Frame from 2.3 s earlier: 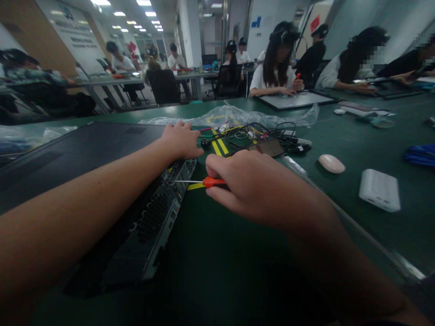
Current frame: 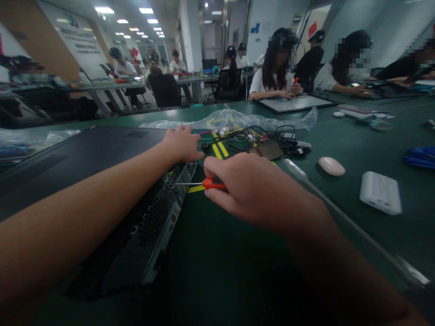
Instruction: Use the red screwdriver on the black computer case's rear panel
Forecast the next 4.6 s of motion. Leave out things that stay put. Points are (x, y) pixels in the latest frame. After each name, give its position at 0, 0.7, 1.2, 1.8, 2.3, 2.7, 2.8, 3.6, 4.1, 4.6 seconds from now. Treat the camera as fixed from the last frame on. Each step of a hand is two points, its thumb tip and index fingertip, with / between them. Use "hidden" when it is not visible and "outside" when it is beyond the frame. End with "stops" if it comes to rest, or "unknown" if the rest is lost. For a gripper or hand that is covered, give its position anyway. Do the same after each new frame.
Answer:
right hand: (211, 187)/(212, 183) (209, 185)/(217, 189) (205, 186)/(218, 190) (212, 183)/(214, 184) stops

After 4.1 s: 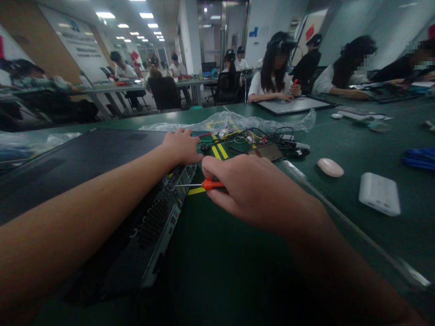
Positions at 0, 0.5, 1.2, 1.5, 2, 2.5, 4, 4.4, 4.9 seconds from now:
right hand: (215, 186)/(211, 182) (214, 185)/(211, 183) (214, 186)/(214, 187) (214, 184)/(215, 187) (212, 187)/(216, 188) (207, 186)/(218, 190) (214, 184)/(214, 183) stops

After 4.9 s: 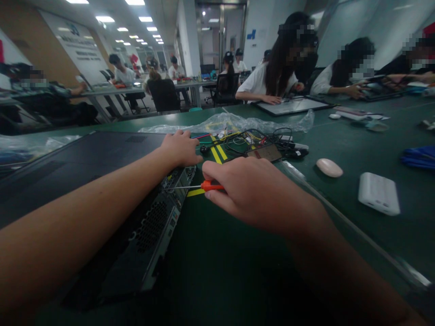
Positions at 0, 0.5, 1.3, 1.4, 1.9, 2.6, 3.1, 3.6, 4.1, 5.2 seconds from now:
right hand: (211, 188)/(214, 188) (206, 188)/(209, 184) (211, 183)/(206, 179) (211, 183)/(207, 180) (213, 182)/(206, 178) (209, 185)/(203, 175) (212, 181)/(205, 175) (213, 184)/(207, 177) (211, 181)/(208, 179) (211, 181)/(206, 175)

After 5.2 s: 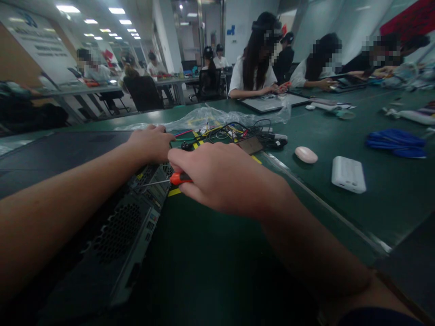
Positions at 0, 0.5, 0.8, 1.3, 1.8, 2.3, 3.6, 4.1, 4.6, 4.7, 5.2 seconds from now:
right hand: (182, 174)/(178, 169) (184, 175)/(181, 171) (184, 174)/(181, 171) (183, 174)/(181, 170) (179, 175)/(186, 175) (183, 174)/(176, 167) (182, 177)/(179, 172) (177, 178)/(188, 182) (186, 175)/(180, 171) (186, 175)/(179, 171) (183, 178)/(183, 174)

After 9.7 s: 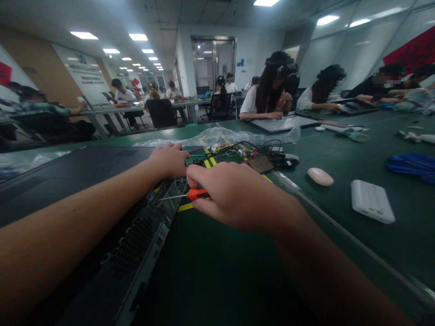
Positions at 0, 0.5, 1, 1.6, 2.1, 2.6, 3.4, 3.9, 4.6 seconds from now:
right hand: (196, 196)/(195, 191) (198, 194)/(197, 191) (199, 194)/(197, 192) (192, 193)/(204, 202) (199, 196)/(194, 188) (200, 196)/(199, 194) (201, 196)/(200, 193) (200, 196)/(199, 193) (199, 197)/(193, 185)

